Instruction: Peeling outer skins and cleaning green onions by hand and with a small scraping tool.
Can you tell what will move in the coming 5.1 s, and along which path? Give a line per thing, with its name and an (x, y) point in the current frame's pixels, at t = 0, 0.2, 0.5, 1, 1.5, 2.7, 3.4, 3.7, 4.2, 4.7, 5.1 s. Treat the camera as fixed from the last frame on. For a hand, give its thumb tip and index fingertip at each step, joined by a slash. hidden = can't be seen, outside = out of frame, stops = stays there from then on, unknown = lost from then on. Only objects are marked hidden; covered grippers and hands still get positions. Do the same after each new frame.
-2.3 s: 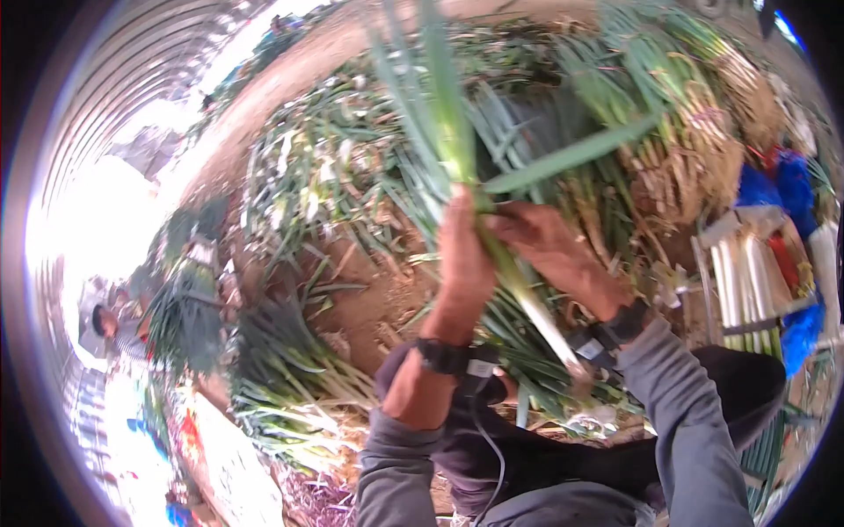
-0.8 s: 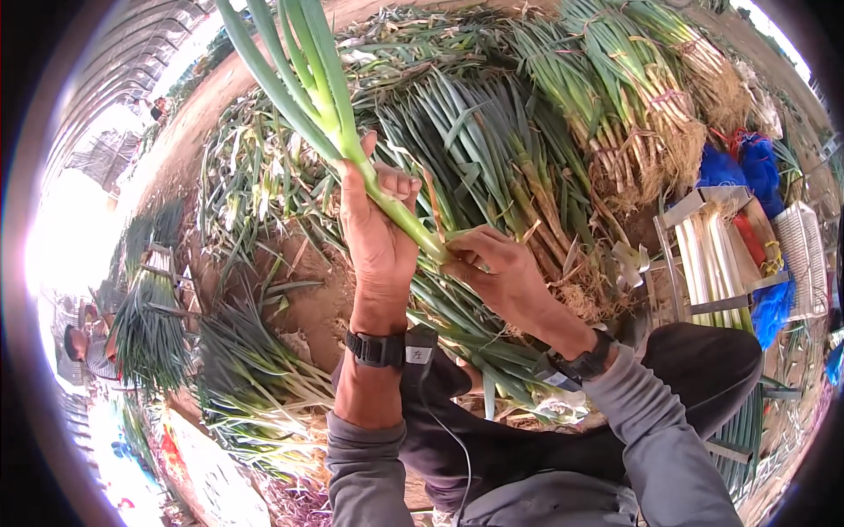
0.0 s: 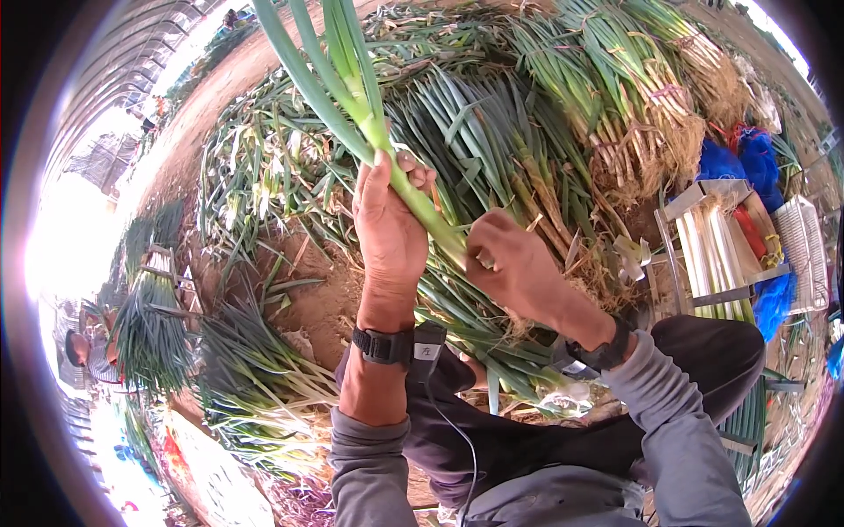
green onion with long white stalk: (396, 178) (415, 174) (416, 182) (386, 176) (345, 190) (335, 192) (359, 215) (325, 203) (435, 165) (452, 159) (673, 119)
left hand: (370, 157)/(383, 132) (400, 158)/(403, 126) (397, 160)/(387, 123) (369, 150)/(358, 143) (331, 155)/(294, 142) (289, 171)/(280, 175) (304, 201)/(315, 199) (283, 197)/(290, 194) (412, 155)/(425, 149) (437, 146)/(439, 144) (524, 213)/(537, 188)
right hand: (472, 264)/(474, 249) (486, 260)/(490, 246) (481, 262)/(491, 253) (493, 270)/(502, 267) (530, 346)/(536, 334) (574, 328)/(583, 313) (545, 370)/(544, 369) (625, 342)/(610, 345) (513, 211)/(499, 210) (548, 210)/(546, 181) (682, 131)/(669, 121)

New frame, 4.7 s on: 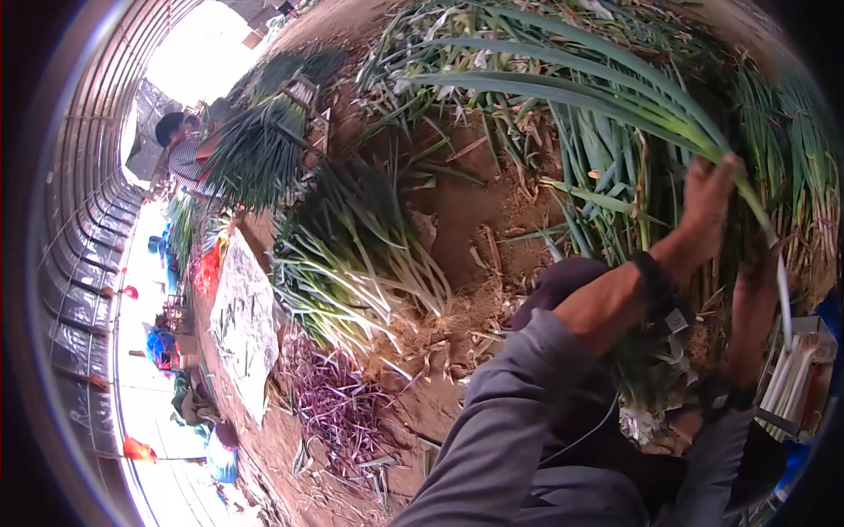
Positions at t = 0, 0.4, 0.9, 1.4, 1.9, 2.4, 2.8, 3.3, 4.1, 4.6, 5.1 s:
green onion with long white stalk: (732, 171) (843, 264) hidden (762, 462) (766, 456) (766, 455) hidden hidden hidden hidden hidden
thin green onion: hidden hidden hidden hidden hidden hidden (805, 275) (760, 262) (760, 263) (766, 226) (767, 181)
left hand: (732, 155)/(725, 152) (756, 252)/(767, 240) (751, 217)/(752, 219) (759, 241)/(756, 242) (768, 261)/(768, 262) (754, 247)/(750, 249) (759, 240)/(756, 246) (747, 243)/(742, 243) (724, 220)/(716, 237) (761, 210)/(763, 213) (750, 155)/(758, 183)
right hand: (751, 260)/(758, 238) (842, 277)/(840, 263) unknown

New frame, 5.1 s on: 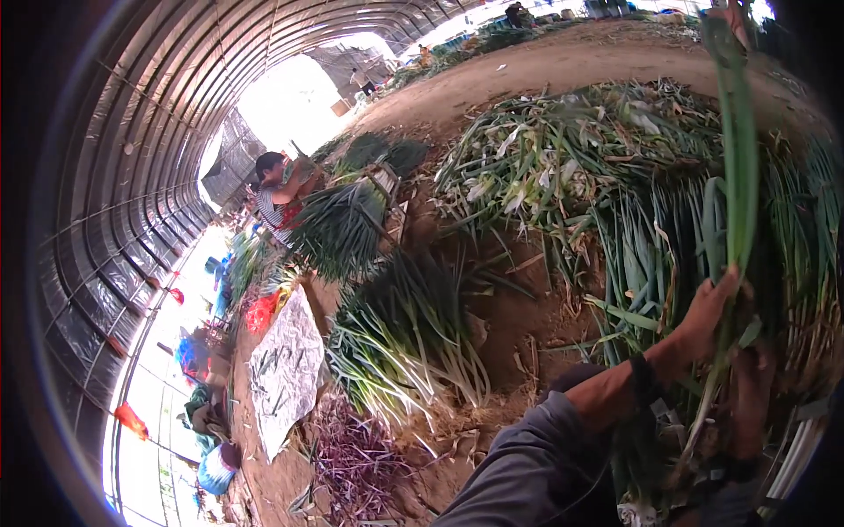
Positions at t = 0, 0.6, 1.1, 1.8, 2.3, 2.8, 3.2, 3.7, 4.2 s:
thin green onion: (732, 290) (708, 278) (734, 305) (666, 261) (662, 256) (661, 266) (634, 239) (646, 251) (465, 262)
left hand: (734, 265)/(744, 287) (699, 240)/(720, 257) (734, 302)/(738, 289) (671, 230)/(668, 231) (654, 223)/(640, 211) (641, 226)/(645, 229) (630, 211)/(644, 200) (633, 208)/(651, 196) (480, 234)/(477, 231)
right hand: (743, 353)/(740, 338) (710, 411)/(717, 395) (732, 331)/(742, 305) (737, 394)/(733, 393) (676, 400)/(692, 391) (686, 444)/(690, 443) (706, 439)/(730, 410) (663, 395)/(675, 386) (714, 433)/(712, 434)

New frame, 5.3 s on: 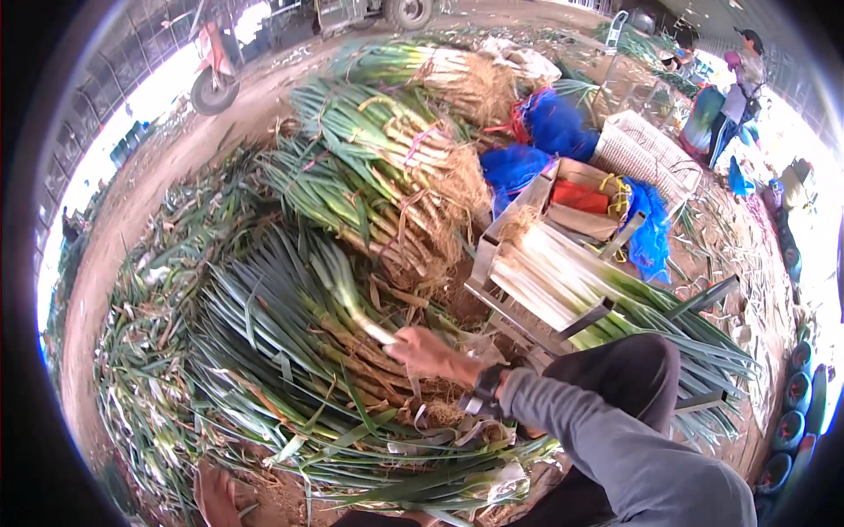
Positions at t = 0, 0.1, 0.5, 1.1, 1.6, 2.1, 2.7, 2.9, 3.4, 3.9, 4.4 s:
green onion with long white stalk: (353, 306) (319, 317) (281, 447) (265, 468) (250, 457) (244, 461) (246, 447) (246, 447) (254, 459) (245, 454) (243, 454)
left hand: (243, 505)/(221, 476) (192, 443)/(205, 431) (236, 410)/(249, 391) (221, 440)/(228, 410) (210, 434)/(217, 425) (188, 454)/(205, 429) (221, 440)/(222, 422) (223, 441)/(224, 419) (229, 449)/(223, 421) (219, 443)/(217, 429) (224, 438)/(205, 434)
right hand: (390, 348)/(394, 351) (363, 373)/(365, 380) (410, 507)/(406, 498) (282, 485)/(279, 464) (302, 487)/(306, 477) (351, 476)/(341, 458) (301, 476)/(297, 464) (305, 482)/(302, 468) (319, 505)/(319, 491) (338, 495)/(334, 481) (377, 456)/(378, 444)

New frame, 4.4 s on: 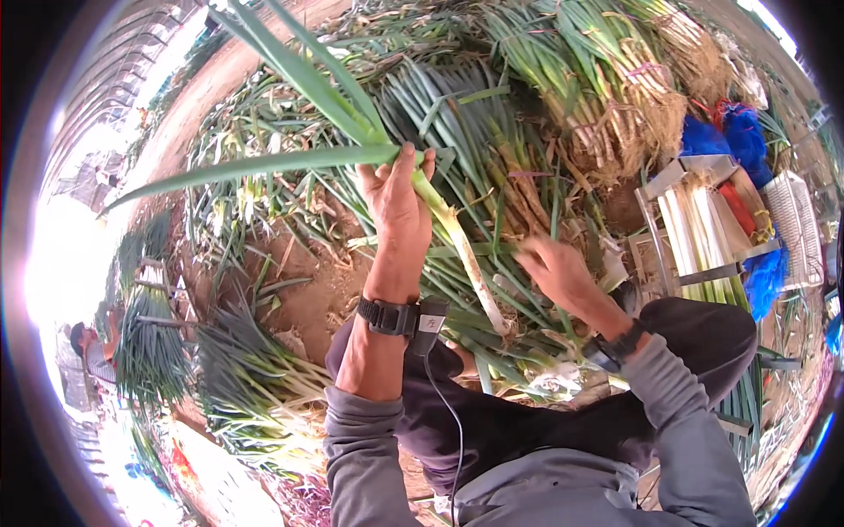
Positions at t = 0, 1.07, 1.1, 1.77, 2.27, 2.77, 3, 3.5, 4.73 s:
green onion with long white stalk: (411, 174) (419, 176) (416, 174) (342, 166) (325, 189) (331, 178) (378, 157) (736, 134) (719, 301)
left hand: (409, 147)/(382, 139) (405, 143)/(407, 138) (401, 139)/(404, 135) (313, 134)/(307, 132) (261, 172)/(281, 164) (275, 168)/(297, 159) (360, 150)/(383, 147) (494, 171)/(514, 167) (533, 200)/(534, 201)
right hand: (521, 257)/(526, 249) (492, 228)/(489, 233) (497, 228)/(493, 234) (550, 341)/(550, 324) (498, 306)/(495, 278) (551, 343)/(545, 327) (505, 222)/(499, 207) (726, 139)/(722, 131) (696, 309)/(705, 312)

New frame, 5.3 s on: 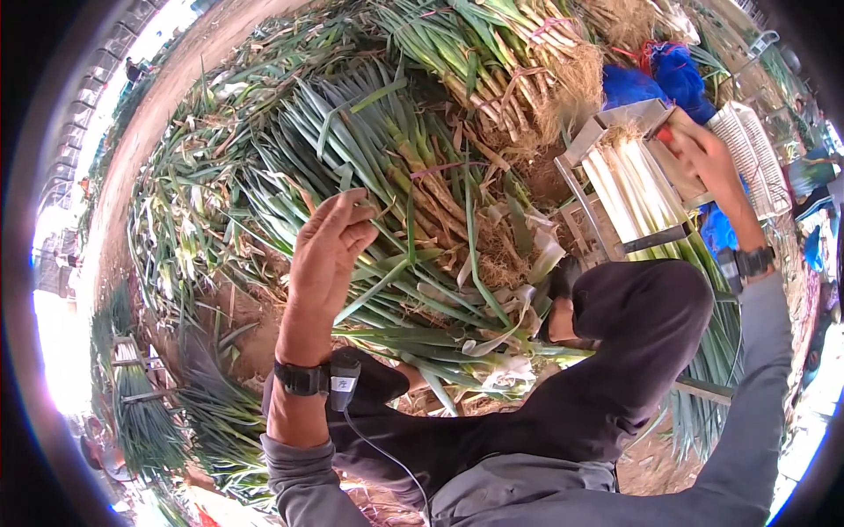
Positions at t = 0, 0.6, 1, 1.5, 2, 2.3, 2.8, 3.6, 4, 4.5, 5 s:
thick green onion: (393, 174) (403, 178) (399, 198) (371, 203) (316, 212) (252, 231) (207, 278) (244, 262) (242, 245) (267, 258) (266, 275)
left hand: (341, 204)/(362, 192) (281, 239)/(298, 220) (285, 238)/(309, 224) (306, 210)/(319, 205) (272, 175)/(295, 173) (182, 220)/(196, 192) (154, 298)/(160, 268) (199, 238)/(210, 214) (181, 229)/(192, 209) (215, 222)/(234, 202) (238, 216)/(259, 202)
right hand: (674, 145)/(670, 140) (441, 243)/(448, 240) (444, 247)/(447, 234) (431, 244)/(440, 226) (421, 278)/(421, 243) (458, 332)/(449, 309) (495, 298)/(494, 284) (303, 275)/(304, 260) (422, 314)/(423, 298) (325, 260)/(318, 232) (282, 267)/(284, 244)

